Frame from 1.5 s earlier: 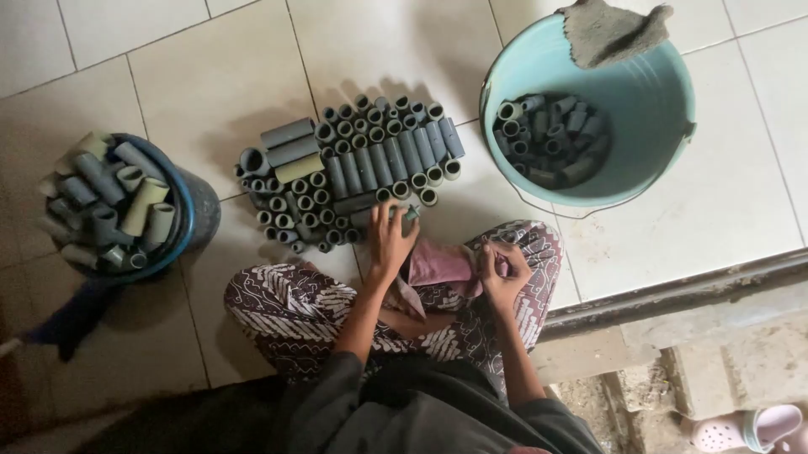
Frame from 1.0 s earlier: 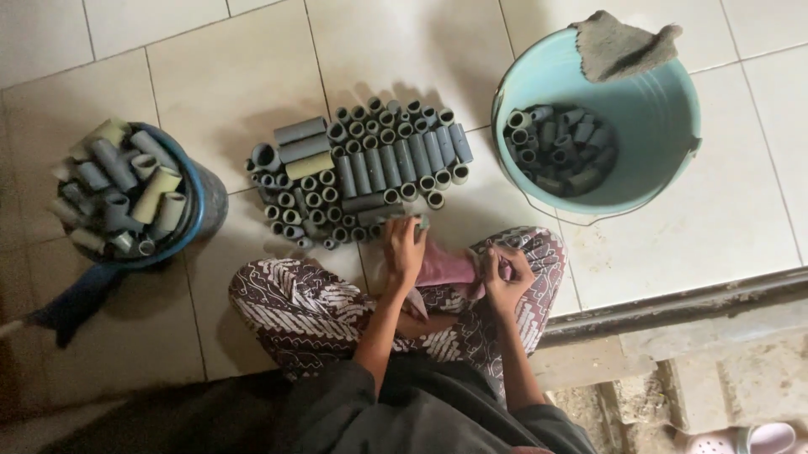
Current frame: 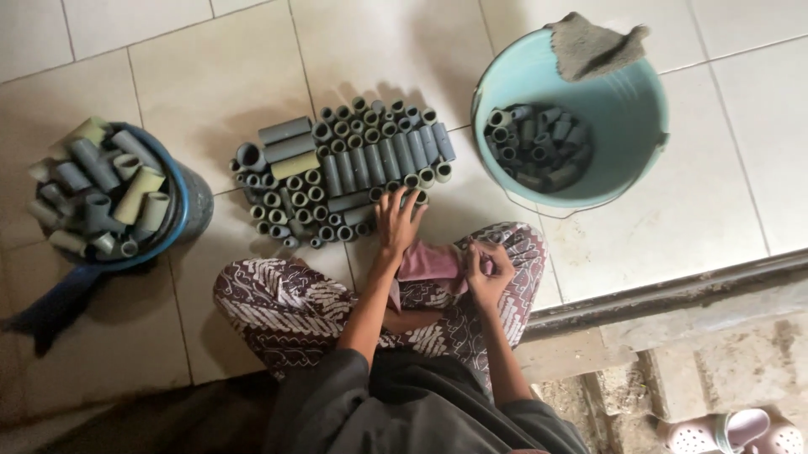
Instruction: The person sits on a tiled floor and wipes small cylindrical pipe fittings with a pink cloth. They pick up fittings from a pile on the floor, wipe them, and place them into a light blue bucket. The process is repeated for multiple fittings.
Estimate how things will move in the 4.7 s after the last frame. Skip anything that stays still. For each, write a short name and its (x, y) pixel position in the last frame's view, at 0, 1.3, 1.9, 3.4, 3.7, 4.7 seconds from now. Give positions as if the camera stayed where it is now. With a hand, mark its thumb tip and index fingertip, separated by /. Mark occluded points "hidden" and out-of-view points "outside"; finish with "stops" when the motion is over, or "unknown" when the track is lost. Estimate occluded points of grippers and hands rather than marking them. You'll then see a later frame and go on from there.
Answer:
pink cloth: (429, 265) (480, 251) (477, 255) (353, 320) (359, 322) (375, 358)
narrow gray pipe fitting: hidden hidden (558, 132) (339, 316) (324, 325) (375, 312)
left hand: (427, 207)/(418, 191) (535, 147)/(571, 125) (571, 157)/(574, 130) (335, 325)/(347, 301) (335, 328)/(338, 298) (381, 322)/(371, 294)
right hand: (469, 244)/(470, 245) (525, 221)/(525, 223) (528, 223)/(528, 224) (341, 336)/(341, 339) (343, 336)/(346, 334) (381, 330)/(373, 332)

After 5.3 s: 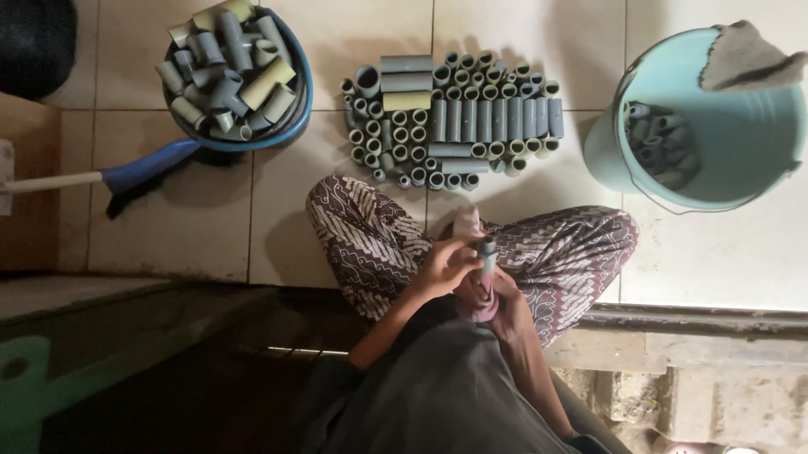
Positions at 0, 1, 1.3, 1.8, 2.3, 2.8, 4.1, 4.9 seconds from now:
pink cloth: (475, 293) (468, 295) (479, 298) (487, 306) (479, 298) (489, 290) (473, 293) (486, 281)
narrow gray pipe fitting: (487, 255) (485, 243) (490, 250) (483, 253) (480, 245) (488, 248) (464, 266) (466, 254)
left hand: (491, 260)/(490, 238) (490, 255)/(482, 227) (489, 262)/(494, 233) (478, 260)/(482, 236) (489, 255)/(485, 231) (497, 266)/(492, 227) (478, 274)/(471, 262) (481, 268)/(473, 239)
right hand: (485, 270)/(474, 279) (487, 258)/(477, 270) (487, 271)/(486, 282) (489, 279)/(482, 279) (495, 248)/(496, 245) (509, 253)/(507, 261) (498, 271)/(483, 260) (489, 260)/(493, 245)

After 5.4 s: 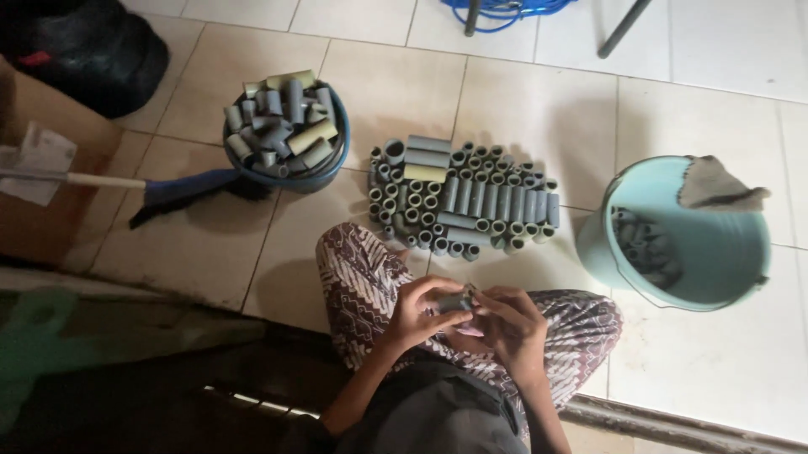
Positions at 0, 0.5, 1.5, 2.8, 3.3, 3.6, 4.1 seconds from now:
pink cloth: (468, 330) (474, 341) (482, 348) (503, 323) (504, 319) (505, 317) (517, 327)
narrow gray pipe fitting: (454, 303) (469, 319) (483, 292) (521, 155) (516, 156) stops
left hand: (468, 320)/(460, 290) (469, 337)/(470, 328) (475, 300)/(479, 281) (517, 156)/(524, 155) (535, 133)/(545, 122) (710, 138)/(713, 140) (602, 229)/(604, 228)
right hand: (481, 310)/(477, 296) (481, 320)/(478, 324) (490, 295)/(494, 296) (559, 312)/(559, 310) (561, 311)/(559, 308) (559, 309)/(557, 307) (553, 310)/(554, 309)

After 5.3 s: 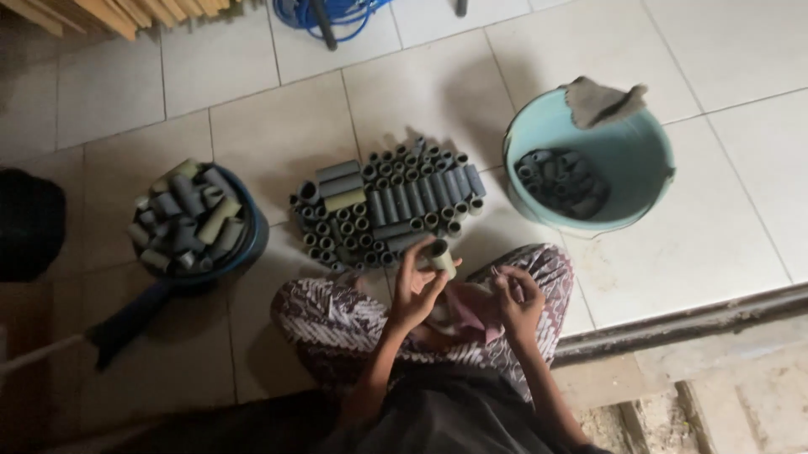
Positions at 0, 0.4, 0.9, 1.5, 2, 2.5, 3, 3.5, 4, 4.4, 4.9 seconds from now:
pink cloth: (470, 310) (431, 342) (428, 346) (416, 348) (420, 355) (408, 365) (424, 364) (424, 362) (413, 367) (409, 370) (420, 368)
wide pale green pipe fitting: (442, 259) (416, 305) (401, 319) (397, 307) (396, 318) (393, 307) (406, 307) (397, 313) (401, 300) (412, 294) (400, 315)
left hand: (447, 273)/(434, 237) (425, 318)/(409, 287) (412, 342)/(393, 309) (402, 323)/(376, 283) (411, 323)/(397, 296) (411, 322)/(387, 285) (413, 323)/(403, 286) (405, 328)/(396, 287) (413, 316)/(396, 282) (419, 314)/(408, 281) (403, 334)/(393, 298)
right hand: (496, 277)/(500, 271) (428, 310)/(429, 301) (413, 332)/(416, 330) (412, 318)/(415, 318) (413, 331)/(409, 327) (406, 333)/(400, 323) (424, 325)/(417, 332) (418, 329)/(407, 328) (407, 328)/(398, 335) (419, 322)/(408, 320) (423, 333)/(416, 331)

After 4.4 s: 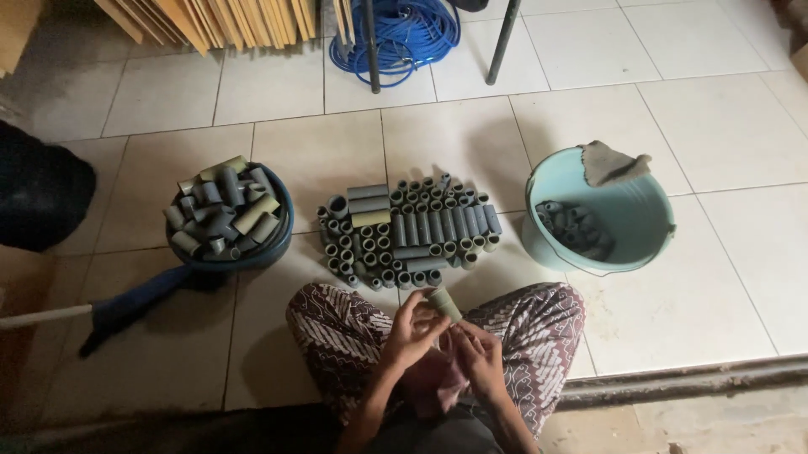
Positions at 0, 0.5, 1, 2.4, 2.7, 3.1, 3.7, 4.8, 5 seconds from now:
pink cloth: (437, 376) (447, 376) (451, 375) (457, 365) (457, 370) (450, 368) (442, 359) (456, 328) (456, 334)
wide pale green pipe fitting: (443, 305) (439, 316) (421, 304) (444, 319) (439, 322) (429, 295) (432, 326) (440, 275) (436, 270)
left hand: (449, 323)/(440, 293) (440, 335)/(434, 299) (426, 318)/(418, 290) (453, 331)/(457, 298) (443, 328)/(456, 305) (439, 313)/(439, 290) (443, 338)/(427, 325) (442, 288)/(442, 262) (437, 281)/(438, 254)
right hand: (451, 330)/(439, 327) (453, 342)/(445, 339) (468, 343)/(456, 334) (463, 325)/(458, 316) (461, 329)/(454, 327) (475, 325)/(466, 322) (447, 320)/(429, 311) (456, 292)/(449, 290) (458, 292)/(449, 293)

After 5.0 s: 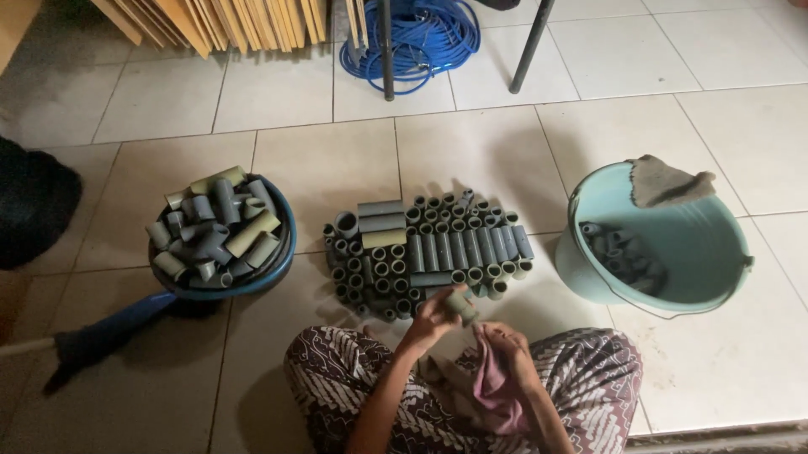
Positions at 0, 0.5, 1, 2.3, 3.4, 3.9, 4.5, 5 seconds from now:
pink cloth: (486, 386) (478, 375) (485, 369) (477, 369) (480, 373) (479, 368) (479, 366) (476, 372)
wide pale green pipe fitting: (462, 308) (445, 295) (455, 300) (452, 304) (456, 307) (449, 301) (456, 307) (438, 296)
left hand: (463, 321)/(464, 290) (450, 301)/(436, 271) (460, 308)/(450, 282) (456, 306)/(456, 281) (464, 311)/(457, 292) (457, 304)/(447, 288) (466, 311)/(457, 292) (448, 297)/(436, 285)
right hand: (487, 334)/(477, 335) (462, 297)/(457, 302) (467, 300)/(464, 301) (462, 301)/(457, 304) (474, 298)/(472, 288) (466, 301)/(463, 301) (472, 296)/(470, 293) (469, 301)/(467, 298)

